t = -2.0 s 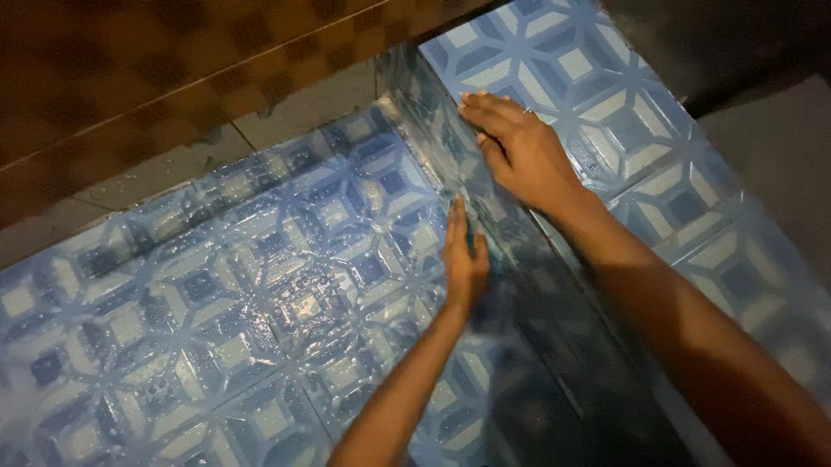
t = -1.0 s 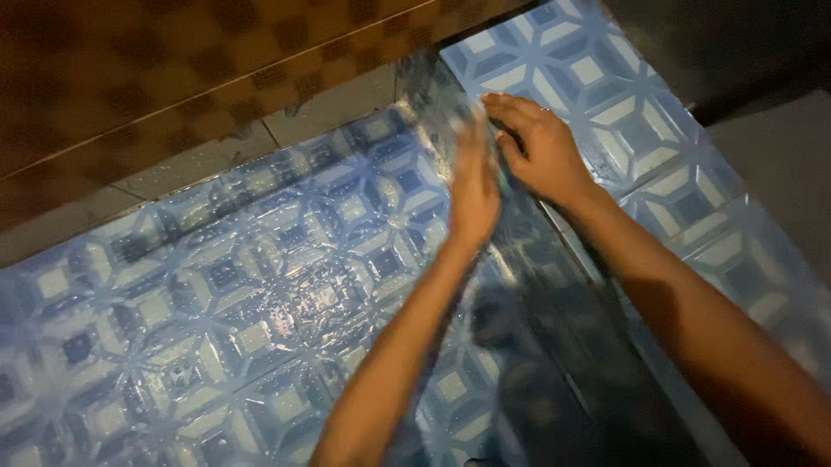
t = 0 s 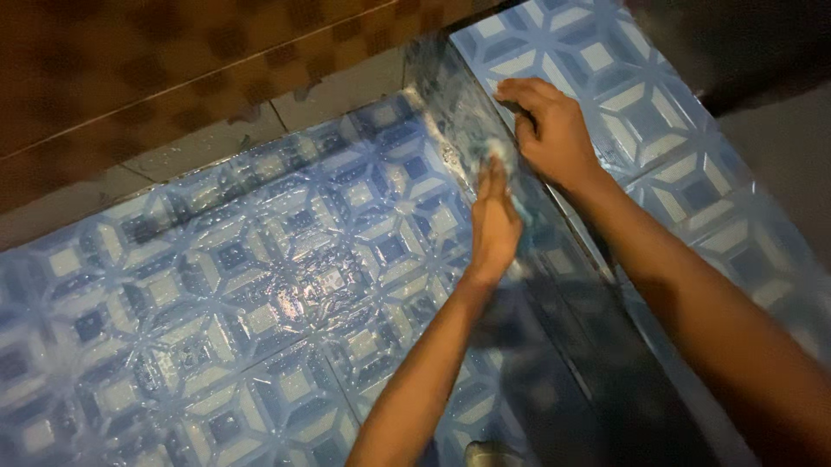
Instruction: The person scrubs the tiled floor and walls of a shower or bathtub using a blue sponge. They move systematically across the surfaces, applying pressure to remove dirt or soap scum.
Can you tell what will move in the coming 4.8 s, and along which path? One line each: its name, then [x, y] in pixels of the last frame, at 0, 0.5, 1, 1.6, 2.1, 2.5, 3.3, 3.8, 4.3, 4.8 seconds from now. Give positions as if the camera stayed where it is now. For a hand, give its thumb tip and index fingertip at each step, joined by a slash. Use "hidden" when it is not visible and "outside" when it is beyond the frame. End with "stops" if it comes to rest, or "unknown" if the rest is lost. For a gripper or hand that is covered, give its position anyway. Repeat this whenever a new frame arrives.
blue sponge: [509, 195] [502, 224] [496, 223] [508, 184] [497, 159] [479, 148] [470, 155] [467, 146] [452, 151] [536, 218]
left hand: [502, 191]/[495, 153] [487, 200]/[483, 151] [487, 207]/[477, 167] [504, 202]/[488, 152] [499, 180]/[483, 130] [475, 162]/[460, 114] [464, 156]/[451, 110] [454, 138]/[444, 96] [444, 140]/[436, 104] [528, 213]/[523, 163]
right hand: [524, 115]/[500, 92] [525, 118]/[499, 95] [522, 117]/[499, 94] [519, 117]/[499, 92] [518, 117]/[496, 93] [520, 117]/[499, 92] [516, 120]/[494, 94] [515, 119]/[493, 91] [511, 113]/[493, 89] [561, 148]/[526, 117]

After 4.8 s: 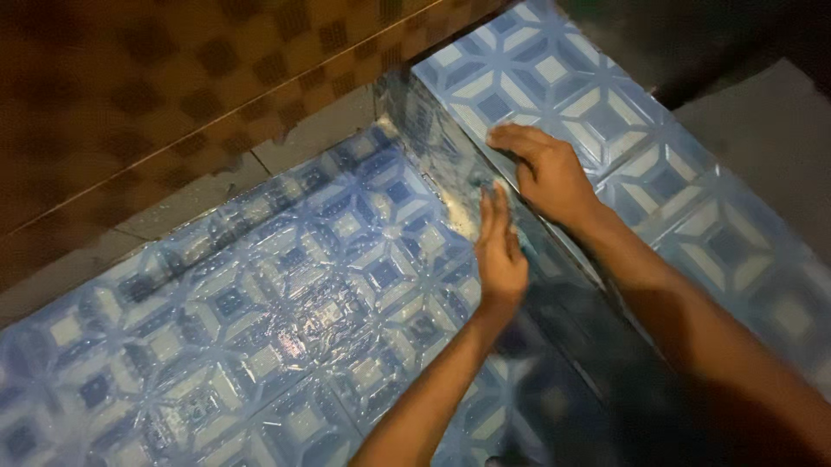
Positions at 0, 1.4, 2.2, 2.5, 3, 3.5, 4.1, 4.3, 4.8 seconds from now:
blue sponge: [514, 228] [515, 250] [485, 231] [557, 322] [568, 325] [563, 319] [516, 262] [591, 352] [593, 358]
left hand: [506, 225]/[495, 180] [509, 251]/[505, 196] [483, 234]/[471, 187] [544, 307]/[537, 263] [552, 334]/[564, 285] [550, 315]/[556, 272] [515, 268]/[507, 220] [565, 325]/[566, 280] [574, 340]/[569, 298]
right hand: [528, 162]/[491, 139] [559, 254]/[542, 211] [553, 243]/[529, 204] [559, 247]/[527, 211] [561, 245]/[530, 210] stops

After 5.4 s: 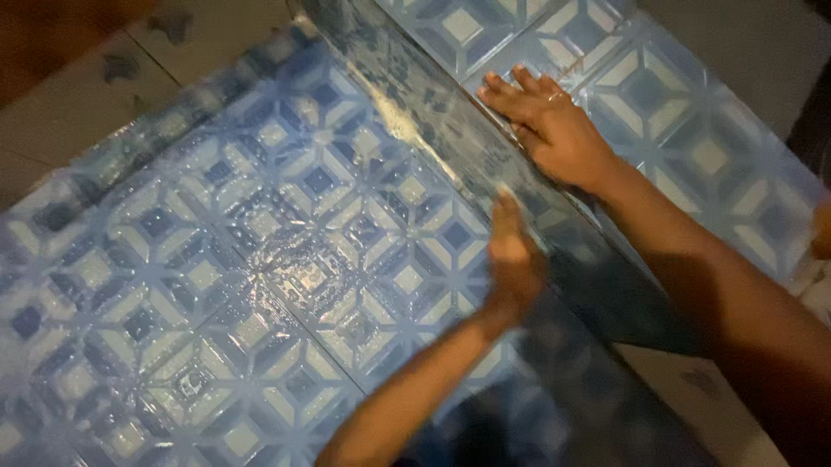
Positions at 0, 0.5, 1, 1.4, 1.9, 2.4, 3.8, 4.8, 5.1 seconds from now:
blue sponge: [526, 233] [516, 240] [459, 189] [422, 150] [492, 227] [480, 214] [518, 231] [500, 229] [452, 168]
left hand: [516, 237]/[505, 194] [511, 234]/[490, 196] [445, 178]/[428, 139] [416, 147]/[400, 106] [474, 212]/[470, 191] [455, 196]/[451, 175] [498, 220]/[481, 194] [483, 200]/[466, 161] [450, 175]/[433, 127]

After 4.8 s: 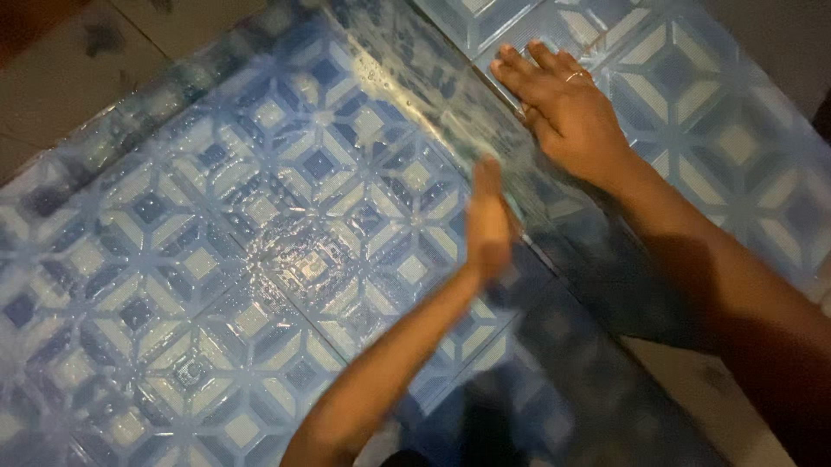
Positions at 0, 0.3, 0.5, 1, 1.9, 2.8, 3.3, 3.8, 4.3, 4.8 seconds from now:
blue sponge: [506, 208] [458, 141] [501, 175] [525, 198] [503, 147] [508, 164] [509, 170] [506, 159] [506, 164] [514, 223]
left hand: [490, 176]/[474, 134] [456, 148]/[439, 96] [496, 189]/[486, 135] [514, 189]/[513, 146] [498, 182]/[495, 117] [502, 184]/[497, 132] [499, 190]/[498, 129] [499, 191]/[489, 130] [498, 185]/[488, 127] [504, 213]/[503, 166]
right hand: [526, 106]/[497, 60] [525, 106]/[495, 61] [528, 106]/[496, 58] [527, 104]/[495, 58] [543, 94]/[522, 46] [533, 113]/[518, 67] [560, 138]/[545, 109] [563, 133]/[543, 105] [562, 136]/[543, 107] [567, 141]/[549, 112]

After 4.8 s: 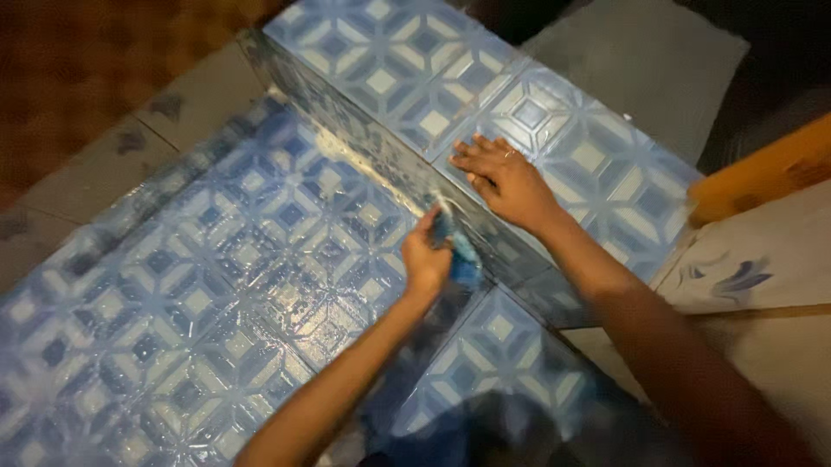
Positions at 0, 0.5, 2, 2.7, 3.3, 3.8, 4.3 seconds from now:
blue sponge: [457, 246] [375, 230] [380, 274] [495, 267] [454, 214] [504, 258] [419, 179]
left hand: [448, 240]/[440, 205] [369, 224]/[370, 184] [357, 300]/[349, 281] [364, 278]/[355, 255] [358, 269]/[352, 245] [351, 265]/[348, 244] [351, 271]/[350, 247]
right hand: [469, 177]/[453, 160] [477, 199]/[462, 183] [391, 299]/[364, 285] [481, 273]/[470, 247] [432, 229]/[420, 204] [485, 274]/[467, 241] [401, 198]/[390, 174]

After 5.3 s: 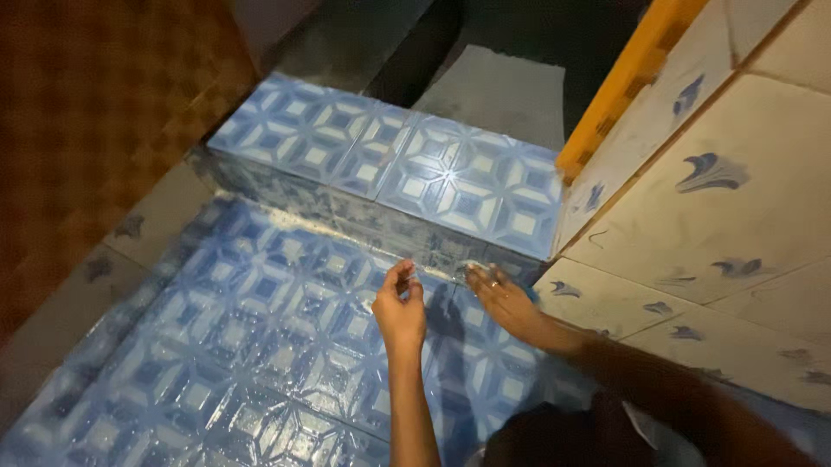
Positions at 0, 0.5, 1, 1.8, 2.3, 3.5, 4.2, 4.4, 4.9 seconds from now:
blue sponge: [509, 288] [449, 256] [439, 258] [447, 256] [472, 269] [542, 299] [491, 290] [564, 318] [450, 269]
left hand: [413, 280]/[407, 261] [411, 275]/[406, 254] [413, 282]/[408, 261] [404, 279]/[399, 260] [395, 281]/[390, 259] [416, 279]/[410, 258] [417, 278]/[413, 258] [411, 278]/[406, 259] [406, 284]/[403, 263]
right hand: [487, 293]/[468, 269] [438, 267]/[424, 240] [430, 268]/[414, 239] [429, 265]/[413, 237] [458, 273]/[439, 249] [525, 306]/[503, 282] [476, 307]/[455, 284] [542, 337]/[519, 311] [439, 295]/[424, 277]

